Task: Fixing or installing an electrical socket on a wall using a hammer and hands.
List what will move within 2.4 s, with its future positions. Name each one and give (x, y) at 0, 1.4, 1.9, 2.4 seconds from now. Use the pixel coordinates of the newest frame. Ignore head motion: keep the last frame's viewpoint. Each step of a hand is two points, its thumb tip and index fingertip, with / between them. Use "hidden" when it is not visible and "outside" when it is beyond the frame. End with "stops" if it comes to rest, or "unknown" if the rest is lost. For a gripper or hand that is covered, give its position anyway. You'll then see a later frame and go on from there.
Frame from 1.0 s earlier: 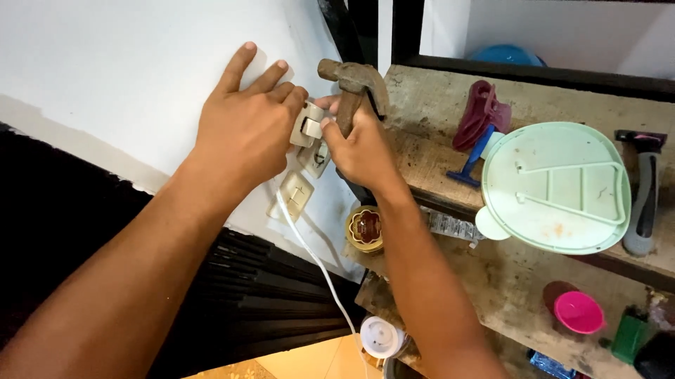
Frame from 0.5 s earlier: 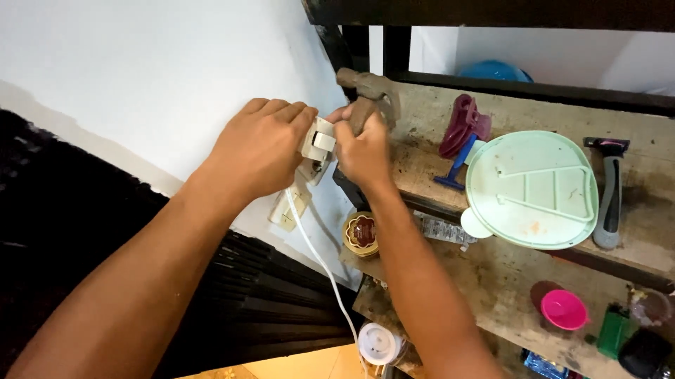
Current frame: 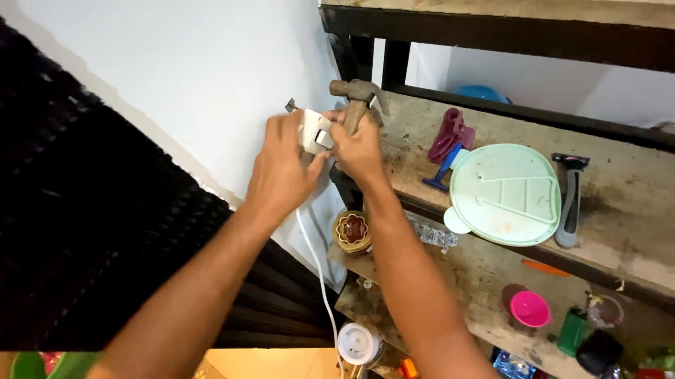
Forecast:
rusty claw hammer: (358, 103) (346, 110) (342, 110) (355, 108)
white electrical switch box: (316, 132) (299, 124) (302, 123) (309, 118)
white electrical cord: (320, 268) (297, 257) (303, 238) (310, 251)
left hand: (326, 163)/(306, 113) (291, 147)/(276, 139) (299, 264)/(276, 236) (281, 342)/(266, 326)
right hand: (333, 125)/(337, 120) (318, 118)/(329, 128) (320, 109)/(329, 132) (333, 120)/(336, 132)

